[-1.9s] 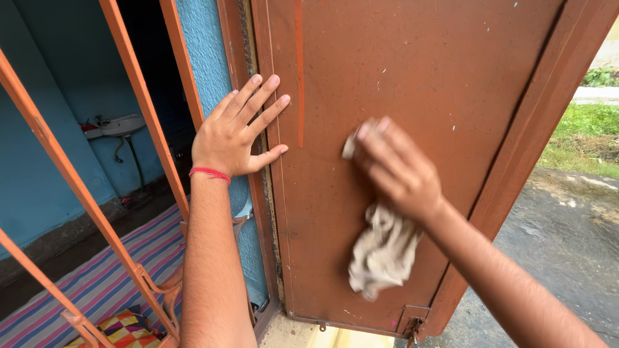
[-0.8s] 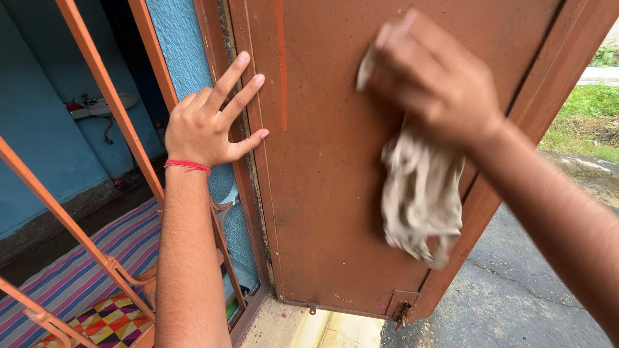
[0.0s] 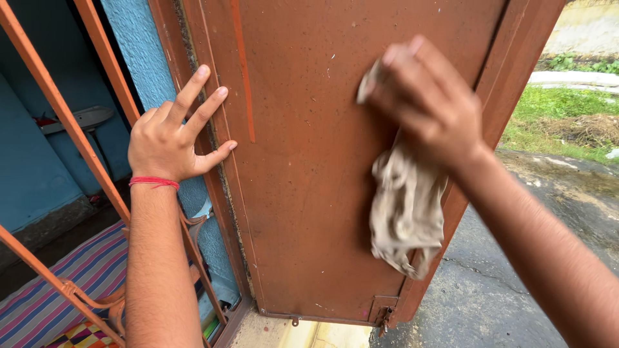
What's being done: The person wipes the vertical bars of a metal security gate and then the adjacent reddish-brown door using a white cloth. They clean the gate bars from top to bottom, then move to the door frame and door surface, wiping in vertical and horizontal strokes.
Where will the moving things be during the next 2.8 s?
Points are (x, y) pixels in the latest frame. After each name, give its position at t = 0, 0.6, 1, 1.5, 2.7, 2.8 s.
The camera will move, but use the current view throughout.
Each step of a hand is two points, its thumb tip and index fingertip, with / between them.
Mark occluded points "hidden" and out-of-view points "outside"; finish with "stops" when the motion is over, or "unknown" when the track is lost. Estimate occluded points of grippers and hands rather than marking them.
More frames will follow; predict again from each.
dirty off-white cloth: (406, 189) (414, 238) (398, 160) (423, 183) (409, 209) (406, 244)
right hand: (398, 97)/(373, 88) (399, 163)/(378, 159) (442, 48)/(421, 26) (456, 85)/(433, 65) (440, 131)/(431, 119) (424, 179)/(416, 172)

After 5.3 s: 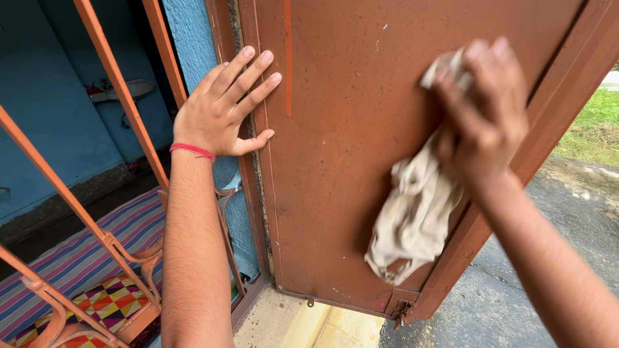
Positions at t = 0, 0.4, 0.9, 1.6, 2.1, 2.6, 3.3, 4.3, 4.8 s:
dirty off-white cloth: (418, 198) (435, 245) (429, 158) (453, 122) (415, 248) (417, 128) (389, 148) (362, 219) (352, 248)
left hand: (273, 128)/(281, 73) (277, 128)/(283, 72) (278, 131)/(285, 75) (282, 134)/(287, 79) (279, 134)/(281, 78) (277, 131)/(276, 70) (261, 107)/(262, 59) (250, 106)/(254, 55) (240, 97)/(254, 56)
right hand: (462, 105)/(444, 77) (401, 174)/(384, 167) (456, 60)/(431, 43) (442, 40)/(412, 16) (376, 178)/(344, 165) (405, 29)/(392, 11) (376, 45)/(355, 33) unknown

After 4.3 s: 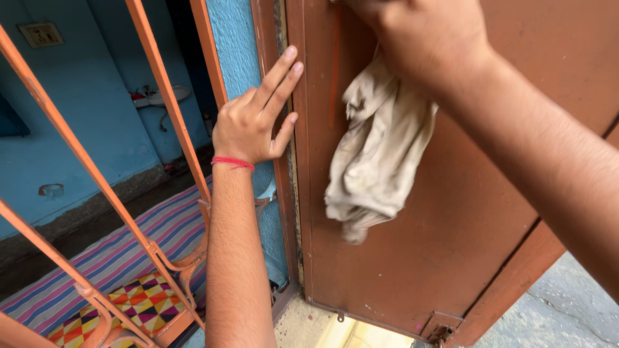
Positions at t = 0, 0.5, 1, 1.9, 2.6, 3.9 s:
dirty off-white cloth: (400, 232) (385, 260) (389, 269) (396, 285) (436, 312) (539, 222)
left hand: (290, 112)/(300, 62) (281, 102)/(299, 63) (281, 106)/(299, 62) (285, 108)/(299, 63) (320, 127)/(303, 57) (323, 114)/(317, 49)

